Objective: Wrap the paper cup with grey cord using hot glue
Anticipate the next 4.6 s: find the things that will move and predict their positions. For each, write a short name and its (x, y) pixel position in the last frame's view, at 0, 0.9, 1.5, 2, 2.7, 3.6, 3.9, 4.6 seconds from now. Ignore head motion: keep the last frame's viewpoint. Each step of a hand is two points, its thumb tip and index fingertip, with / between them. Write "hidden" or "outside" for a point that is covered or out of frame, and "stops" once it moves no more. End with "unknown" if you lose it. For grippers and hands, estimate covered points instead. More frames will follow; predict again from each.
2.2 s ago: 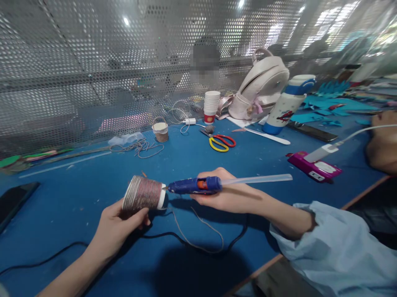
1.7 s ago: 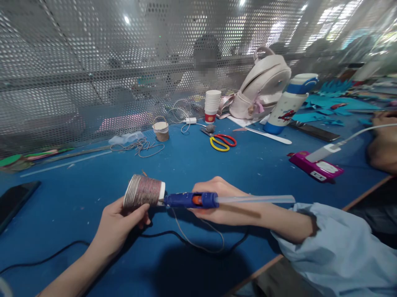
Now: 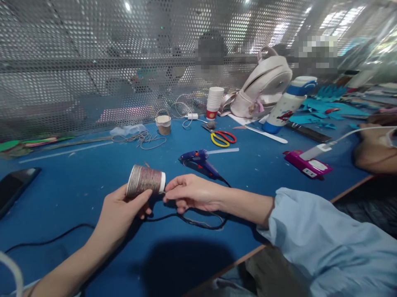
cord-wrapped paper cup: (146, 181) (153, 188) (154, 189) stops
grey cord: (189, 221) (171, 191) (173, 188) (174, 189) (175, 187) (176, 188) (176, 187) (182, 189)
left hand: (153, 189)/(147, 196) (162, 194)/(157, 198) (161, 195)/(159, 199) (162, 197)/(159, 203) (162, 200)/(158, 205) (163, 204)/(153, 212) (160, 205)/(155, 211) (158, 205)/(157, 205)
right hand: (161, 198)/(166, 192) (167, 190)/(170, 192) (171, 187)/(174, 189) (171, 187)/(174, 190) (173, 185)/(176, 188) (174, 185)/(176, 188) (175, 185)/(177, 188) (180, 198)/(169, 180)

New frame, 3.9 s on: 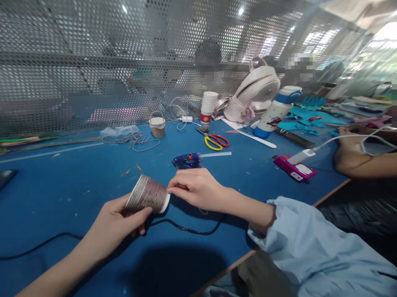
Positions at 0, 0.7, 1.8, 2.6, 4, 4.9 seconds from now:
cord-wrapped paper cup: (148, 195) (148, 194) (148, 189) (149, 191) (138, 181) (137, 180)
blue hot glue gun: (188, 161) (188, 161) (188, 161) (188, 161) (188, 161) (185, 181)
grey cord: (169, 191) (175, 193) (170, 193) (168, 195) (189, 202) (189, 202)
left hand: (152, 209)/(146, 216) (149, 209)/(148, 210) (155, 199)/(149, 203) (154, 202)/(151, 206) (147, 190)/(141, 189) (144, 188)/(140, 187)
right hand: (168, 189)/(169, 191) (172, 202)/(162, 184) (168, 192)/(161, 179) (166, 194)/(167, 198) (205, 178)/(218, 183) (180, 192)/(189, 193)

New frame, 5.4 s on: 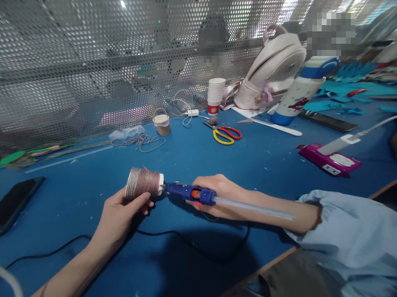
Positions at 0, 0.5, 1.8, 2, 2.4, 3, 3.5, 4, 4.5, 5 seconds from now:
blue hot glue gun: (190, 194) (191, 199) (190, 206) (192, 201) (196, 190) (197, 192) (199, 187) (199, 186) (194, 202) (204, 157)
left hand: (151, 192)/(148, 192) (152, 192)/(148, 194) (151, 195)/(148, 197) (151, 195)/(148, 197) (150, 198)/(146, 203) (148, 199)/(144, 208) (148, 201)/(144, 212) (149, 201)/(143, 213) (150, 199)/(144, 204) (151, 199)/(146, 202)
right hand: (191, 204)/(193, 203) (195, 207)/(195, 204) (197, 209)/(199, 210) (197, 208)/(197, 207) (194, 200)/(200, 202) (194, 201)/(203, 202) (192, 198)/(208, 199) (192, 197)/(207, 198) (192, 213)/(200, 210) (196, 169)/(203, 179)

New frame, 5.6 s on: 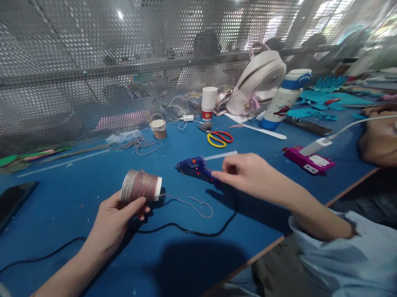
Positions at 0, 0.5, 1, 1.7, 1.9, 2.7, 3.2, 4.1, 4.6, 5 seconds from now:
cord-wrapped paper cup: (141, 187) (146, 191) (151, 195) (152, 197) (152, 199) (154, 201) (154, 203) (153, 188) (156, 201) (153, 199)
grey cord: (192, 205) (168, 202) (170, 200) (172, 197) (173, 195) (173, 195) (174, 197) (175, 191) (180, 212) (177, 210)
left hand: (148, 197)/(145, 195) (151, 201)/(148, 204) (156, 206)/(153, 208) (158, 209)/(153, 220) (157, 210)/(151, 222) (159, 215)/(156, 223) (157, 219)/(155, 228) (157, 202)/(153, 199) (159, 211)/(156, 214) unknown
right hand: (208, 174)/(225, 180) (163, 211)/(169, 196) (170, 198)/(170, 205) (171, 195)/(171, 200) (172, 193)/(172, 198) (173, 194)/(174, 199) (176, 197)/(176, 200) (169, 209)/(164, 174) (182, 219)/(173, 185) (195, 228)/(177, 197)

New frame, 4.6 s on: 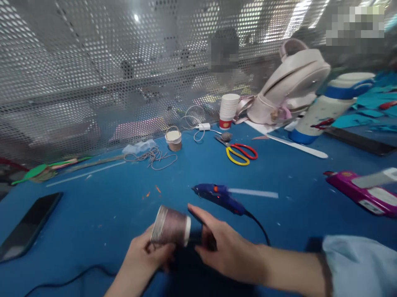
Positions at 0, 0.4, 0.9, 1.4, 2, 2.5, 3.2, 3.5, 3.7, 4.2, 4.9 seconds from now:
cord-wrapped paper cup: (171, 227) (168, 226) (163, 225) (165, 218) (160, 218) (163, 217) (154, 215) (156, 212) (159, 212) stops
blue hot glue gun: (215, 195) (215, 195) (215, 195) (215, 195) (215, 195) (215, 195) (215, 195) (212, 185) (209, 185) (214, 229) (213, 234)
grey cord: (196, 240) (194, 238) (190, 235) (190, 235) (187, 246) (184, 228) (197, 257) (201, 260) stops
right hand: (199, 252)/(189, 207) (214, 264)/(193, 221) (194, 244)/(185, 217) (193, 251)/(187, 245) outside/(204, 271) (182, 231)/(186, 227) (207, 243)/(222, 242) (216, 196)/(226, 196) (209, 194)/(212, 196) (208, 241)/(213, 234) (210, 245)/(213, 237)

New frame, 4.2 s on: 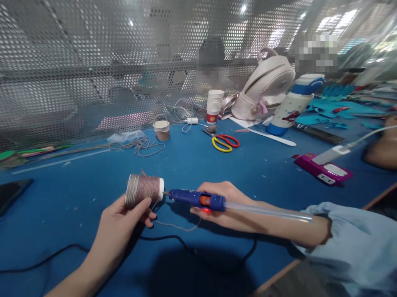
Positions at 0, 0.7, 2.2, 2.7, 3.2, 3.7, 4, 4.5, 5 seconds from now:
blue hot glue gun: (197, 200) (196, 205) (201, 201) (201, 206) (204, 200) (204, 201) (205, 192) (205, 194) (202, 162)
left hand: (153, 196)/(148, 200) (156, 199)/(150, 203) (156, 205)/(151, 208) (154, 205)/(151, 209) (153, 207)/(150, 210) (153, 207)/(149, 211) (154, 207)/(152, 212) (154, 209)/(151, 213) (153, 206)/(149, 210)
right hand: (191, 211)/(196, 207) (192, 215)/(196, 210) (194, 212)/(203, 210) (196, 216)/(202, 213) (196, 210)/(207, 209) (195, 211)/(208, 210) (196, 201)/(212, 203) (196, 206)/(212, 206) (194, 171)/(203, 181)

